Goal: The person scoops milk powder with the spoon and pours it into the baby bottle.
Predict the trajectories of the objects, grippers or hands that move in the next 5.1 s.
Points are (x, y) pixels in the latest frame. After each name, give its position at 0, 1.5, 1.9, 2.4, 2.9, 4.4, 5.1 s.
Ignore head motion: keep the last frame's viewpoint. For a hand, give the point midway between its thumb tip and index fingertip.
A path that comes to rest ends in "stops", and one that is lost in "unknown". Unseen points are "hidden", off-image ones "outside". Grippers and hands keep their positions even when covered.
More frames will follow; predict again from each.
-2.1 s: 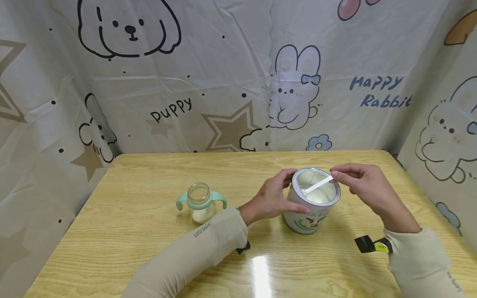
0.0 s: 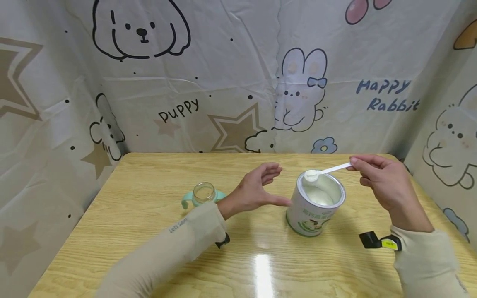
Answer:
white plastic measuring spoon: (327, 171) (283, 166) (268, 165) (257, 165) (240, 168) (214, 186) (217, 187)
left hand: (283, 182) (237, 173) (223, 174) (211, 184) (207, 191) stops
right hand: (345, 160) (301, 153) (287, 152) (275, 152) (260, 156) (229, 178) (235, 182)

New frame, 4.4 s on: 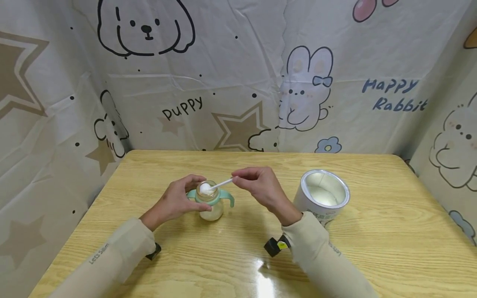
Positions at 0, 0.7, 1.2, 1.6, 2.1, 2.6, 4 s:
white plastic measuring spoon: (218, 185) (220, 185) (222, 182) (229, 176) (242, 174) (258, 172) (305, 172)
right hand: (232, 177) (238, 181) (242, 176) (250, 172) (263, 167) (280, 165) (328, 165)

